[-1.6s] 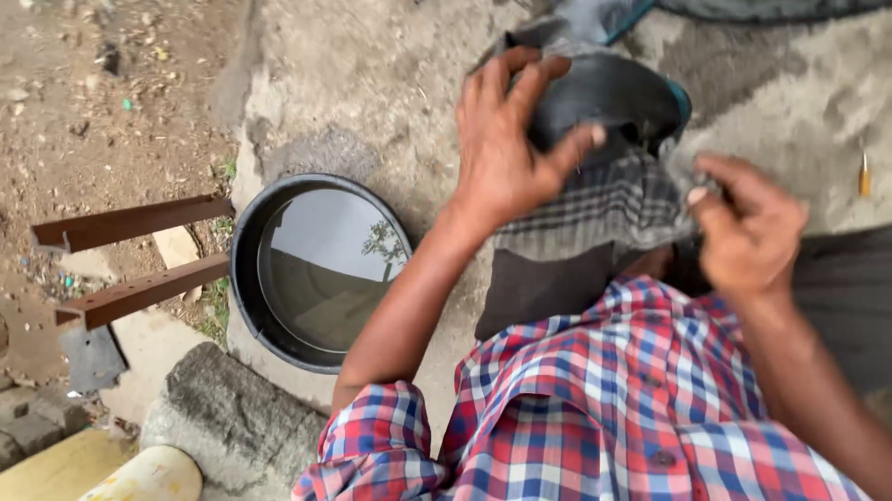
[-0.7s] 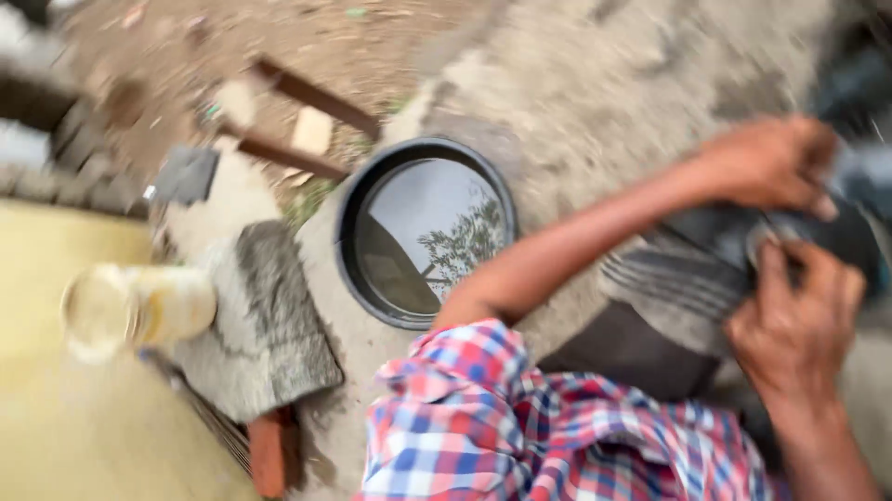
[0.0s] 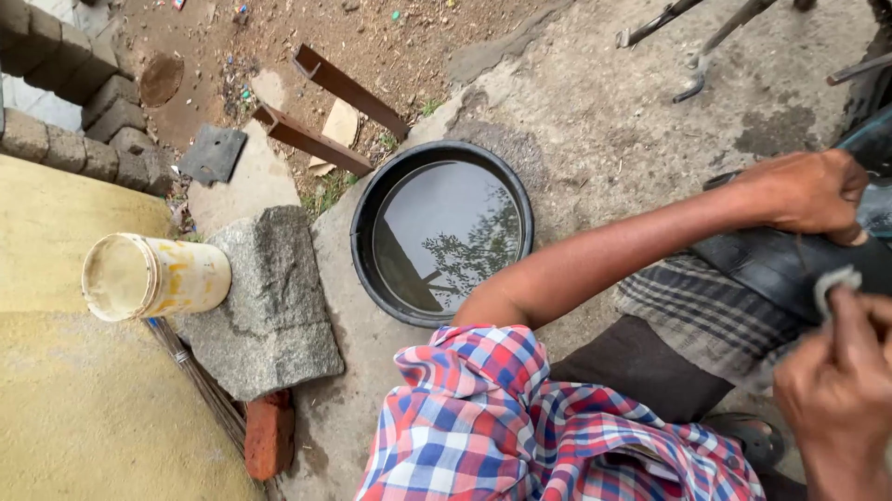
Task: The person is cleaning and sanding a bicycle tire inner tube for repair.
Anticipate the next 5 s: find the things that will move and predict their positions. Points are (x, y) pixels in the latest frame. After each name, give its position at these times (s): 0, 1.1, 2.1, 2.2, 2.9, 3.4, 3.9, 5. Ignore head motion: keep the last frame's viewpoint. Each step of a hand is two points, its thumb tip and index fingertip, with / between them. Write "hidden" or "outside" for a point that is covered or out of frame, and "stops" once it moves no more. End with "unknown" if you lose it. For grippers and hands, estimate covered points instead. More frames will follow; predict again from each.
black rubber inner tube: (794, 262) (801, 272) (801, 285) (786, 282) (806, 292) (805, 292) (798, 290) (816, 287)
grey checked cloth: (704, 313) (684, 310) (731, 338) (719, 334) (697, 327) (732, 351) (734, 353) (709, 332)
left hand: (853, 239)/(834, 214) (847, 246)/(838, 221) (837, 256)/(811, 235) (841, 257)/(815, 237) (850, 259)/(820, 234) (852, 263)/(825, 240) stops
right hand: (824, 344)/(819, 310) (777, 367)/(764, 331) (855, 373)/(848, 329) (847, 339)/(842, 290) (767, 382)/(764, 334) (866, 373)/(845, 342) outside (800, 353)/(824, 304)

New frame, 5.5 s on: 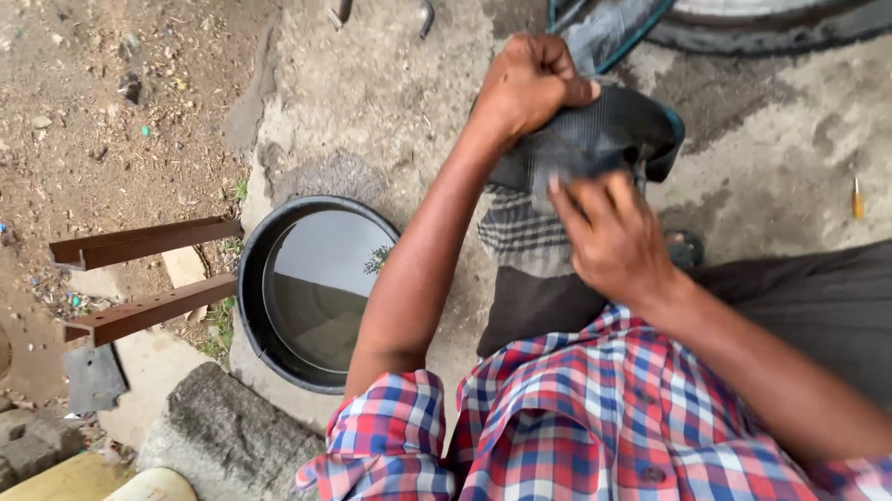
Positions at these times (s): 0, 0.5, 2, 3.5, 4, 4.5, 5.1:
black rubber inner tube: (585, 132) (549, 150) (572, 135) stops
grey checked cloth: (530, 234) (550, 233) (548, 225) (547, 239) (553, 239) (552, 236) (560, 222)
left hand: (592, 91)/(562, 93) (578, 89)/(567, 95) (589, 76)/(567, 78) (540, 240)/(489, 202) (543, 242)/(490, 200) (538, 248)/(488, 205) (493, 223)/(481, 203)
right hand: (587, 223)/(556, 186) (616, 161)/(569, 138) (640, 195)/(608, 159) (586, 186)/(579, 145) (605, 211)/(584, 179) (608, 257)/(580, 245) (534, 274)/(562, 203)

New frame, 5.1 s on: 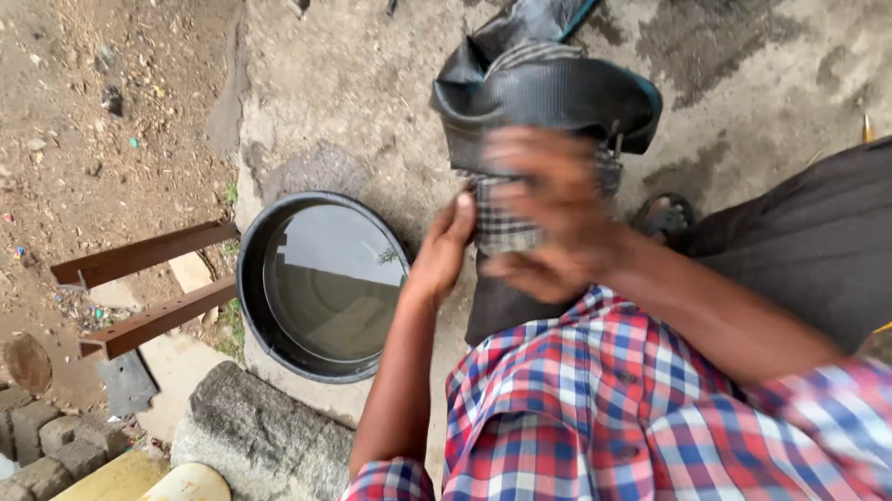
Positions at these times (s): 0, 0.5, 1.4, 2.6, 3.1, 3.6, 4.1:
wooden sanding block with red-orange sandpaper: hidden hidden (838, 324) (844, 328) (824, 280) (793, 206) (560, 191)
tiny thin wooden stick: hidden hidden hidden hidden hidden (454, 149) (508, 231)
left hand: (467, 212)/(459, 192) (485, 220)/(485, 192) (381, 222)/(364, 214) (404, 178)/(392, 173) (439, 176)/(403, 152) (433, 148)/(428, 138) (483, 233)/(484, 221)
right hand: (489, 265)/(500, 193) (504, 296)/(486, 244) (757, 291)/(798, 289) (798, 321)/(843, 353) unknown

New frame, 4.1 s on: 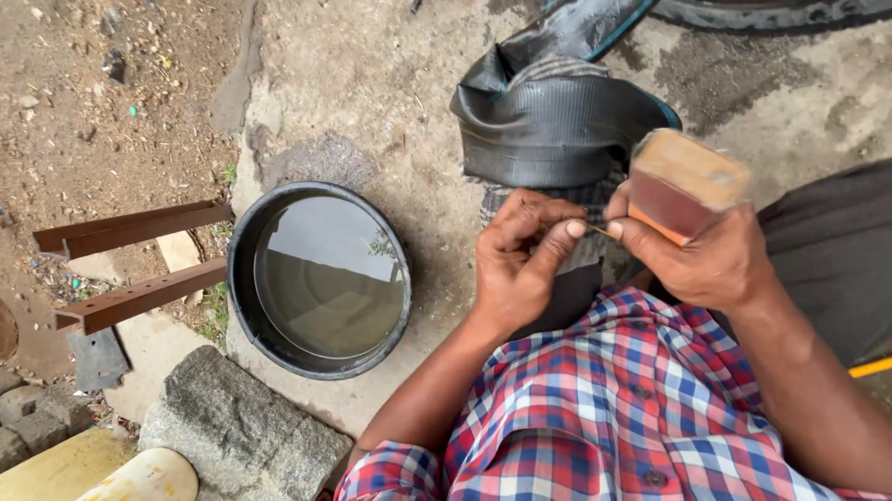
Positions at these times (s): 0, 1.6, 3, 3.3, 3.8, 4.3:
black rubber inner tube: (557, 128) (557, 128) (553, 136) (584, 122) (597, 111) (596, 99)
wooden sanding block with red-orange sandpaper: (683, 188) hidden (627, 34) (724, 8) outside (877, 200)
left hand: (578, 229)/(581, 216) (467, 252)/(445, 222) (521, 206)/(532, 174) (590, 187)/(594, 161) (595, 162)/(603, 133) (588, 107)/(638, 102)

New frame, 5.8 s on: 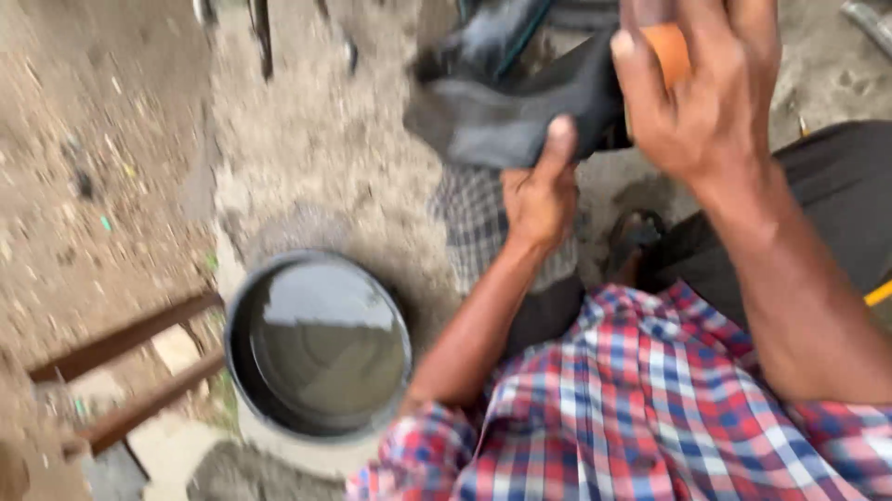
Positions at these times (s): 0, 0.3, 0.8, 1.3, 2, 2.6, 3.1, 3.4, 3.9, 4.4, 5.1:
black rubber inner tube: (519, 114) (496, 113) (498, 122) (506, 118) (499, 121) (518, 124) (527, 125) (536, 113) (518, 114) (512, 107) (514, 117)
wooden sanding block with red-orange sandpaper: (662, 39) (616, 67) (605, 48) (639, 71) (602, 38) (636, 153) (633, 165) (675, 104) (618, 155) (639, 114) (619, 153)
left hand: (573, 124)/(576, 131) (564, 135)/(552, 109) (547, 123)/(544, 98) (538, 126)/(541, 125) (554, 132)/(558, 118) (579, 160)/(571, 141) (593, 154)/(587, 127) (591, 150)/(585, 123) (582, 145)/(585, 124) (570, 147)/(570, 136) (573, 159)/(568, 150)
right hand: (630, 48)/outside (586, 109)/(612, 18) (579, 68)/outside (609, 110)/(652, 11) (584, 72)/outside (619, 209)/(650, 137) (617, 194)/(639, 126) (648, 145)/(701, 57) (602, 201)/(617, 140) (623, 162)/(653, 95) (615, 199)/(623, 146)

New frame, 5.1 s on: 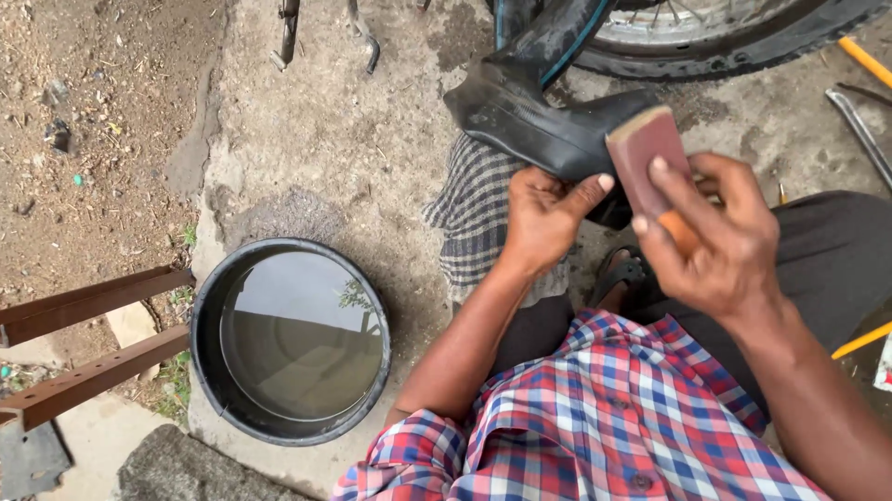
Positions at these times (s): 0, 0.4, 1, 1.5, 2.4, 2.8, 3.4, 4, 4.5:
black rubber inner tube: (551, 128) (549, 136) (568, 141) (582, 136) (542, 126) (516, 108) (544, 151) (567, 115) (548, 117)
wooden sanding block with red-orange sandpaper: (655, 174) (661, 175) (662, 81) (721, 113) (659, 144) (638, 158) (661, 177) (704, 111) (653, 101)
left hand: (600, 177)/(597, 167) (602, 182)/(602, 186) (618, 183)/(619, 184) (602, 173)/(610, 163) (593, 171)/(594, 162) (505, 156)/(489, 134) (615, 212)/(606, 178) (595, 159)/(584, 135) (590, 159)/(584, 135)
right hand: (644, 218)/(661, 167) (654, 219)/(667, 167) (650, 120)/(675, 59) (709, 154)/(734, 98) (654, 180)/(673, 132) (645, 174)/(672, 110) (671, 189)/(693, 127) (636, 157)/(687, 127) (611, 143)/(661, 85)

